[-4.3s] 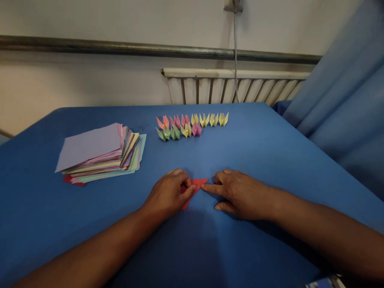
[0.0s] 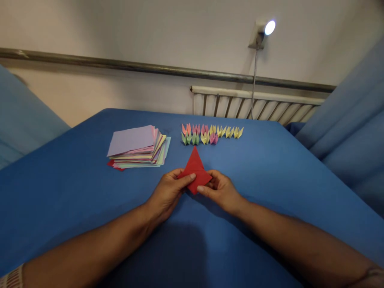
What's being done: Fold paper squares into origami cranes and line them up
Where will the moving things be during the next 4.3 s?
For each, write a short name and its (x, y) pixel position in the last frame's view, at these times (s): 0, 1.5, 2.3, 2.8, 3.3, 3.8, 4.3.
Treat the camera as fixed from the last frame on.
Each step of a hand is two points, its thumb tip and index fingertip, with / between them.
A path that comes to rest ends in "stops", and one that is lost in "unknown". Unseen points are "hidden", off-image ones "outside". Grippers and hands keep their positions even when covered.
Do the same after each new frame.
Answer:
red folded origami paper: (195, 171) (206, 183) (206, 180) (206, 181) (208, 181) stops
left hand: (196, 175)/(196, 173) (201, 193)/(205, 191) (200, 188)/(197, 192) (202, 193)/(208, 192) (201, 189)/(206, 190) (202, 191)/(208, 187) (204, 192)/(209, 186)
right hand: (199, 184)/(200, 176) (216, 191)/(214, 187) (217, 186)/(216, 188) (218, 194)/(211, 193) (219, 182)/(207, 174) stops

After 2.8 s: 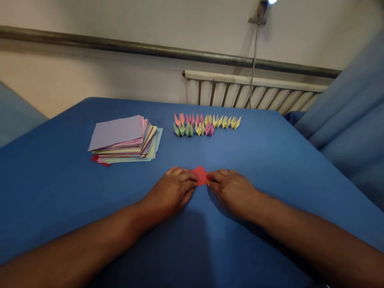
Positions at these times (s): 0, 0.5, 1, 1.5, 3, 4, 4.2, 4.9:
red folded origami paper: (200, 176) (202, 176) (202, 173) (203, 173) (203, 181) (202, 182) (202, 182) (207, 188)
left hand: (196, 189)/(202, 188) (194, 185)/(200, 185) (195, 187)/(202, 182) (197, 188)/(203, 182) (195, 188)/(197, 189) (189, 183)/(191, 184) (186, 181)/(190, 180) (197, 186)/(202, 184)
right hand: (213, 189)/(206, 188) (214, 177)/(201, 169) (215, 177)/(204, 165) (215, 176)/(204, 167) (209, 189)/(210, 191) (209, 186)/(207, 188) (209, 185)/(206, 187) (212, 187)/(208, 188)

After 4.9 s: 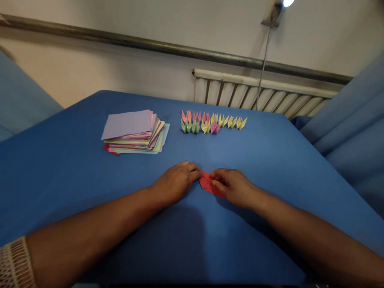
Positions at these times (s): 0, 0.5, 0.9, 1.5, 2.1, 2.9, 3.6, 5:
red folded origami paper: (209, 183) (211, 183) (204, 181) (205, 183) (205, 183) (205, 183) (204, 183) (198, 175)
left hand: (199, 180)/(204, 179) (207, 188)/(203, 188) (200, 186)/(200, 185) (199, 179)/(197, 182) (197, 187)/(204, 184) (196, 192)/(205, 181) (201, 193)/(207, 187) (207, 210)/(216, 197)
right hand: (214, 182)/(209, 183) (218, 185)/(208, 180) (209, 186)/(206, 179) (209, 176)/(210, 178) (214, 184)/(206, 182) (215, 187)/(207, 182) (216, 187)/(209, 185) (200, 170)/(191, 167)

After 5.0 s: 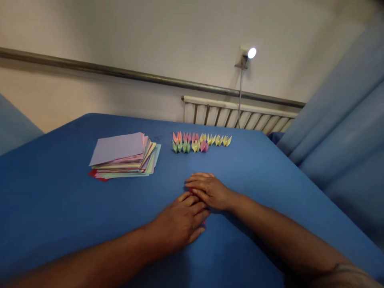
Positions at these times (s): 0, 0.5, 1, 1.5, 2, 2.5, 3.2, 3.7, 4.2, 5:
red folded origami paper: (193, 194) (201, 201) (196, 194) (201, 192) (202, 191) (201, 192) (196, 168) (194, 171) (198, 175) (194, 172)
left hand: (205, 231)/(212, 215) (203, 223)/(202, 209) (188, 195)/(193, 188) (198, 217)/(207, 198) (199, 191)/(201, 184) (199, 193)/(197, 188) (200, 176)/(198, 176) (199, 177)/(197, 177) (202, 181)/(200, 178) (199, 179)/(196, 174)
right hand: (195, 189)/(186, 187) (199, 193)/(198, 188) (202, 189)/(205, 186) (202, 189)/(204, 184) (207, 174)/(206, 177) (204, 177)/(202, 176) (201, 171)/(203, 178) (200, 175)/(199, 181) (204, 170)/(205, 180) (197, 179)/(200, 183)

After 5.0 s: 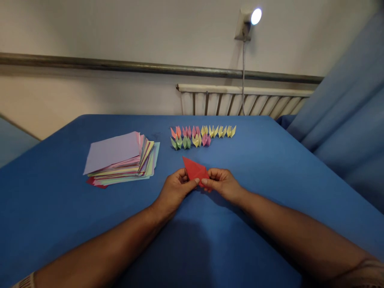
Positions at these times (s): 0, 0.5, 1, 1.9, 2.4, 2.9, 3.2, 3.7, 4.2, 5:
red folded origami paper: (196, 172) (200, 174) (200, 177) (200, 176) (200, 176) (201, 177) (198, 166) (195, 175) (191, 170) (200, 163)
left hand: (202, 180)/(198, 174) (202, 181)/(197, 176) (204, 182)/(200, 175) (201, 178)/(198, 174) (202, 180)/(197, 175) (205, 185)/(202, 177) (202, 180)/(199, 175) (193, 171)/(196, 177) (196, 174)/(194, 170) (191, 168)/(184, 163)
right hand: (200, 181)/(204, 184) (204, 175)/(208, 182) (205, 172)/(208, 183) (204, 172)/(206, 182) (206, 171)/(210, 185) (206, 170)/(209, 181) (200, 182)/(203, 181) (201, 186)/(205, 186) (204, 180)/(203, 174) (212, 161)/(207, 169)

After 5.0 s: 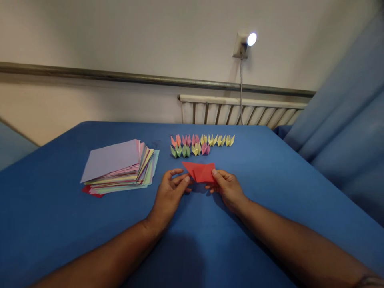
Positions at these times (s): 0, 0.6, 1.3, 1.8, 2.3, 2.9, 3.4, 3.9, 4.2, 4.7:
red folded origami paper: (200, 172) (200, 177) (201, 177) (196, 173) (198, 176) (198, 176) (202, 187) (196, 188) (195, 192) (200, 199)
left hand: (191, 177)/(184, 172) (196, 187)/(189, 182) (197, 183)/(199, 173) (196, 183)/(190, 168) (199, 186)/(194, 171) (198, 188)/(195, 173) (201, 188)/(197, 186) (196, 183)/(188, 176) (197, 183)/(193, 182) (199, 185)/(198, 190)
right hand: (212, 170)/(207, 178) (210, 172)/(206, 182) (209, 174)/(208, 184) (205, 180)/(205, 182) (206, 178)/(210, 184) (208, 175)/(208, 184) (202, 186)/(204, 179) (203, 186)/(201, 182) (207, 177)/(203, 185) (199, 189)/(207, 193)

